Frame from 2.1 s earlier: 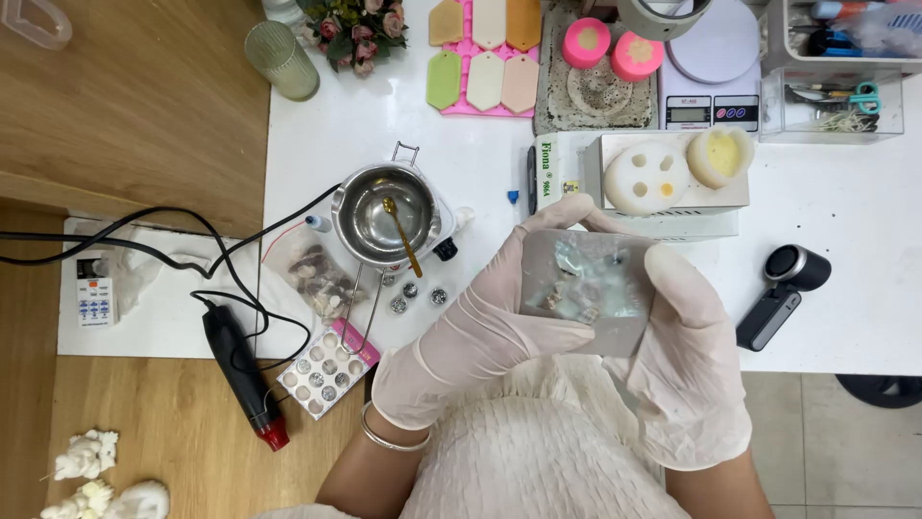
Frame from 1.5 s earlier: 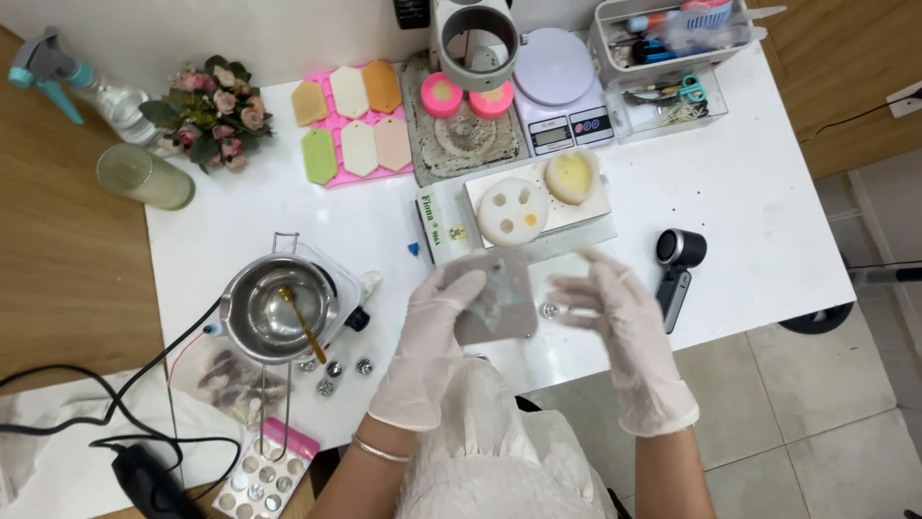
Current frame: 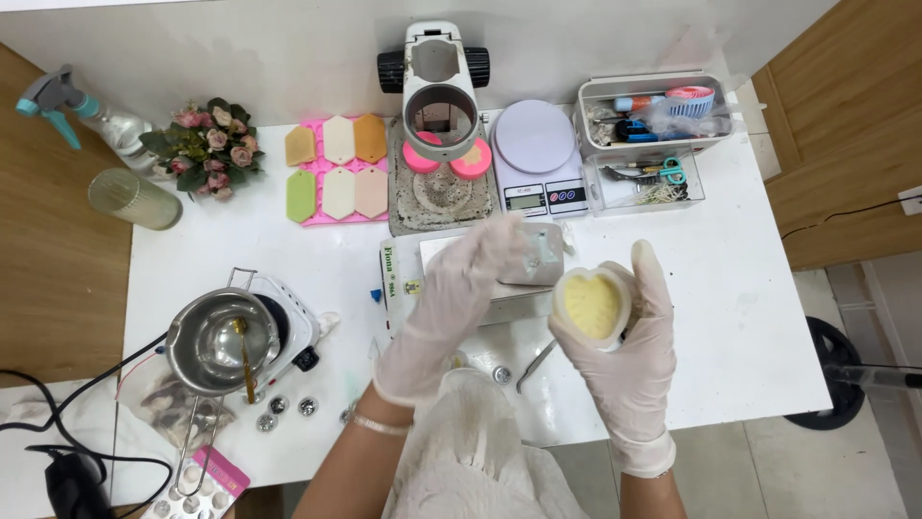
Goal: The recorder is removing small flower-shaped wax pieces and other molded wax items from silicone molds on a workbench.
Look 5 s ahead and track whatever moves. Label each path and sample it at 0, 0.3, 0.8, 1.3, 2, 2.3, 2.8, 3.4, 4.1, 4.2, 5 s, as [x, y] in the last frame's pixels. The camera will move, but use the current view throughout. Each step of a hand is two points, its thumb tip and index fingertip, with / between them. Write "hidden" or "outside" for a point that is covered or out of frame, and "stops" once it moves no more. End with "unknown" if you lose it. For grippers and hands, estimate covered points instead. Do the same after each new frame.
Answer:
small heart-shaped mold filled with yellow wax: [592, 306] [426, 369] [300, 424] [297, 447] [304, 443] [331, 443] [302, 450] [406, 458] [562, 386] [560, 383] [528, 390]
round white four-cavity silicone mold: [460, 282] [460, 282] [460, 282] [460, 282] [460, 282] [460, 282] [460, 282] [460, 282] [449, 285] [448, 282] [413, 359]
tall yellow wax flower bud: [473, 293] [473, 293] [473, 293] [473, 293] [473, 293] [473, 293] [473, 293] [473, 293] [459, 297] [458, 294] [435, 370]
left hand: [501, 235]/[521, 220] [374, 385]/[386, 330] [217, 452]/[228, 405] [231, 457]/[229, 419] [242, 434]/[261, 403] [292, 429]/[308, 411] [253, 435]/[278, 417] [368, 464]/[373, 425] [458, 336]/[420, 250] [458, 331]/[422, 253] [405, 426]/[321, 345]
right hand: [554, 321]/[641, 252] [399, 406]/[464, 299] [314, 392]/[313, 377] [322, 428]/[324, 421] [332, 419]/[328, 398] [343, 410]/[331, 401] [323, 419]/[313, 406] [416, 456]/[422, 424] [563, 391]/[574, 373] [561, 387]/[580, 370] [441, 362]/[440, 345]

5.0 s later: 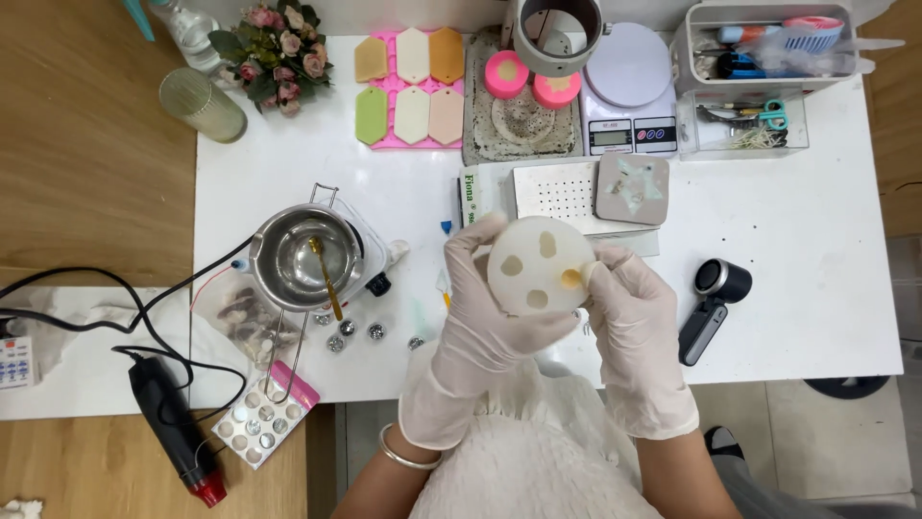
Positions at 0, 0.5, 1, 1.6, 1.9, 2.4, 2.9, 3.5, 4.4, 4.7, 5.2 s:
round white four-cavity silicone mold: [540, 267] [544, 295] [554, 295] [563, 308] [567, 314] [574, 325] [557, 320] [577, 299] [591, 293] stops
tall yellow wax flower bud: [571, 277] [583, 295] [589, 304] [602, 321] [608, 326] [618, 340] [588, 333] [604, 306] [603, 272] [609, 277] [621, 282]
left hand: [585, 317]/[498, 230] [567, 296]/[538, 250] [565, 287]/[547, 242] [575, 298]/[559, 254] [579, 305]/[559, 256] [583, 316]/[563, 254] [566, 307]/[548, 257] [616, 286]/[589, 266] [581, 234]/[590, 253] [577, 225]/[584, 262] [574, 223]/[593, 251]
right hand: [593, 265]/[583, 251] [585, 290]/[574, 254] [606, 285]/[590, 269] [629, 289]/[598, 280] [642, 292]/[605, 279] [637, 291]/[607, 289] [614, 300]/[601, 281] [614, 287]/[603, 267] [658, 263]/[614, 250] [666, 258]/[617, 246] [667, 253]/[624, 234]

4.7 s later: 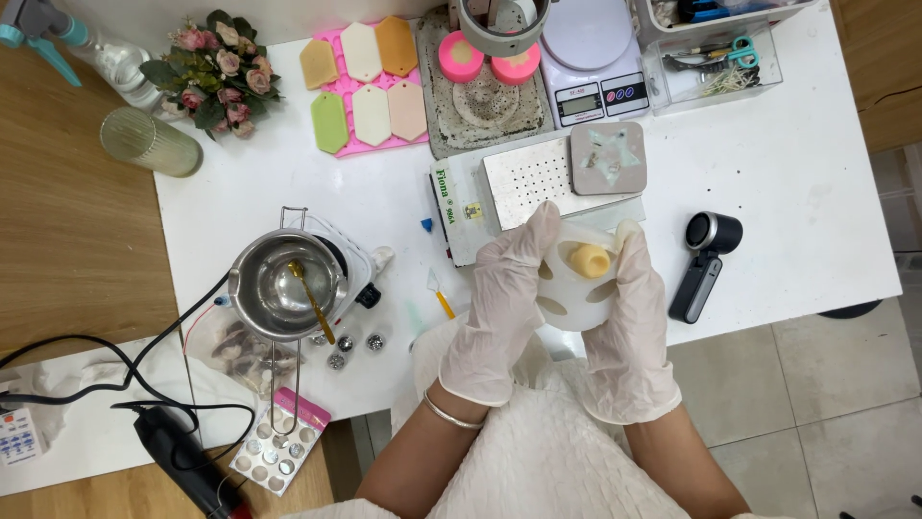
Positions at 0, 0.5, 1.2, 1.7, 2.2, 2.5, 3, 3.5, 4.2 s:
round white four-cavity silicone mold: [578, 278] [579, 280] [583, 284] [593, 273] [604, 265] [598, 264] [594, 258] [602, 266] [529, 230]
tall yellow wax flower bud: [589, 259] [602, 263] [595, 278] [596, 264] [602, 251] [596, 249] [571, 247] [535, 230] [457, 221]
left hand: [546, 215]/[561, 249] [542, 213]/[568, 236] [553, 224]/[562, 274] [570, 222]/[546, 202] [570, 239]/[571, 223] [544, 230]/[569, 222] [607, 259]/[575, 236] [524, 216]/[557, 237] [436, 221]/[475, 192]
right hand: [643, 235]/[593, 226] [644, 229]/[599, 212] [637, 236]/[593, 232] [652, 228]/[604, 218] [664, 222]/[627, 213] [667, 219]/[627, 211] [644, 213]/[596, 214] [662, 223]/[626, 227] [555, 212]/[572, 193]

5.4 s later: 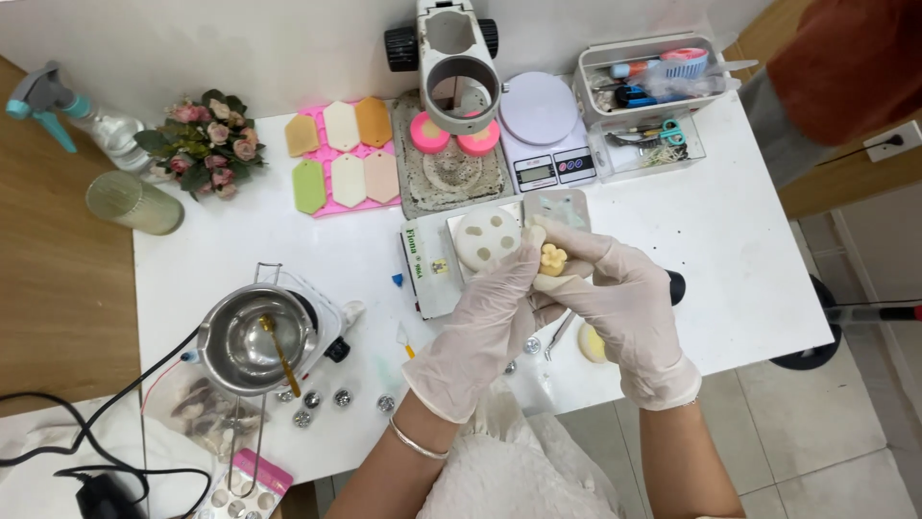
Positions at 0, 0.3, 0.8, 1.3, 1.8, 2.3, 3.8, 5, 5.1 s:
tall yellow wax flower bud: [552, 259] [592, 226] [547, 115] [535, 121] [528, 113] stops
white scalloped multi-cavity flower mold: [470, 337] [470, 337] [470, 337] [470, 337] [470, 337] [470, 337] [503, 312] [536, 335] [539, 337]
small yellow wax flower: hidden hidden hidden hidden hidden hidden [499, 272] [534, 296] [537, 298]
small yellow wax flower: hidden hidden hidden hidden hidden hidden [466, 300] [503, 328] [507, 330]
left hand: [524, 253]/[551, 245] [499, 218]/[570, 237] [351, 371]/[398, 366] [352, 404]/[382, 392] [667, 358]/[686, 313] [645, 447]/[639, 435] [476, 275]/[480, 279] [511, 283]/[530, 284] [516, 287]/[533, 285]
right hand: [539, 283]/[547, 226] [589, 233]/[597, 196] [545, 115]/[555, 103] [537, 123]/[546, 95] [715, 168]/[725, 135] [603, 270]/[593, 228] [520, 286]/[514, 270] [552, 295]/[538, 288] [554, 295]/[538, 285]

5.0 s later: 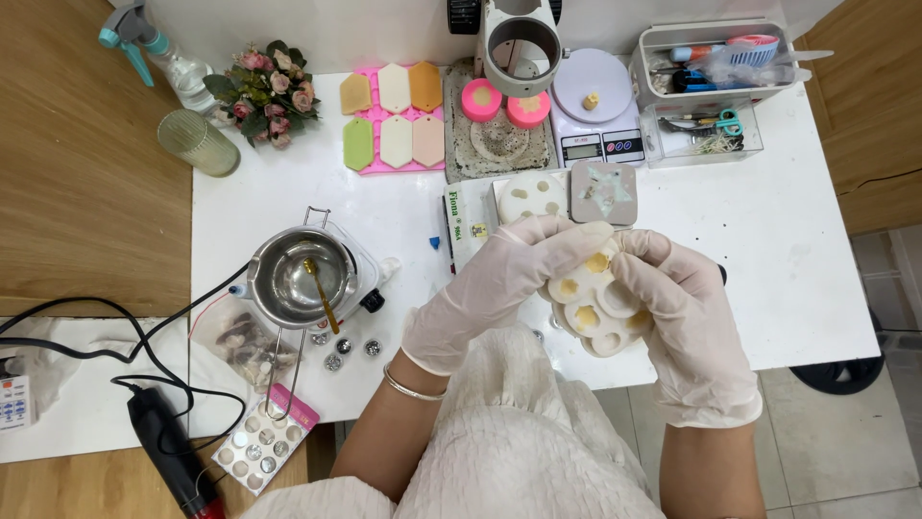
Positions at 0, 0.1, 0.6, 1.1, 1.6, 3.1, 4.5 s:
white scalloped multi-cavity flower mold: [598, 298] [601, 300] [606, 309] [604, 319] [610, 308] [404, 290] [456, 276]
small yellow wax flower: [598, 262] [601, 264] [609, 275] [607, 285] [572, 391] [637, 276] [596, 108]
small yellow wax flower: [568, 287] [572, 288] [578, 300] [578, 311] [581, 297] [369, 296] [423, 289]
left hand: [587, 240]/[599, 248] [592, 243]/[602, 249] [596, 248]/[608, 257] [591, 289]/[623, 267] [597, 265]/[597, 273] [368, 251]/[384, 255] [446, 272]/[427, 251]
right hand: [623, 259]/[606, 253] [625, 258]/[606, 250] [633, 265]/[611, 257] [627, 274]/[608, 267] [660, 257]/[629, 266] [635, 278]/[638, 259] [605, 103]/[612, 85]

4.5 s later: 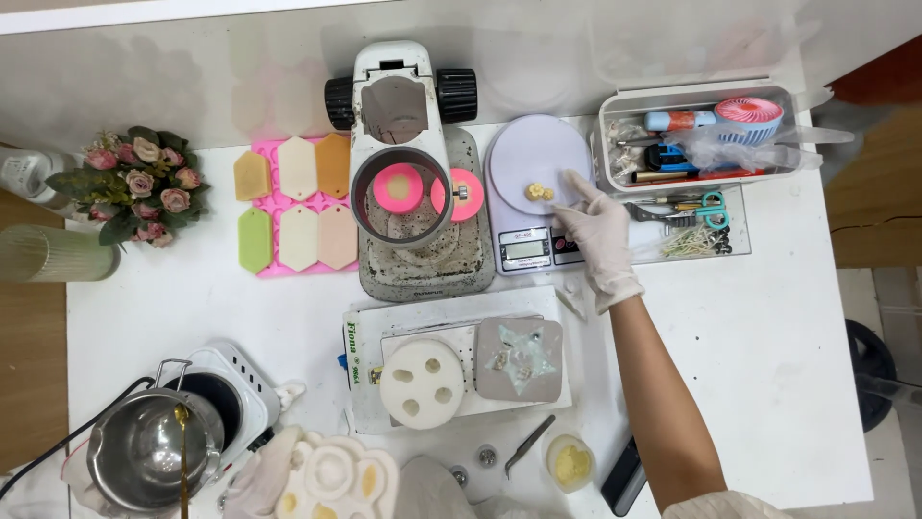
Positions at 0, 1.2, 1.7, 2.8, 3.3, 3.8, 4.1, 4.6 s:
white scalloped multi-cavity flower mold: [334, 482] outside outside outside outside outside outside outside
small yellow wax flower: [288, 503] outside [410, 512] hidden [418, 518] outside outside outside
left hand: [323, 473]/[309, 428] [399, 511]/[428, 489] [390, 457]/[420, 451] outside/[406, 479] [389, 499]/[428, 478] outside/[440, 489] outside/[424, 513] outside
right hand: [558, 206]/[570, 176] outside outside/[403, 493] outside/[419, 517] outside/[446, 515] [498, 516]/[468, 495] outside/[447, 505] outside

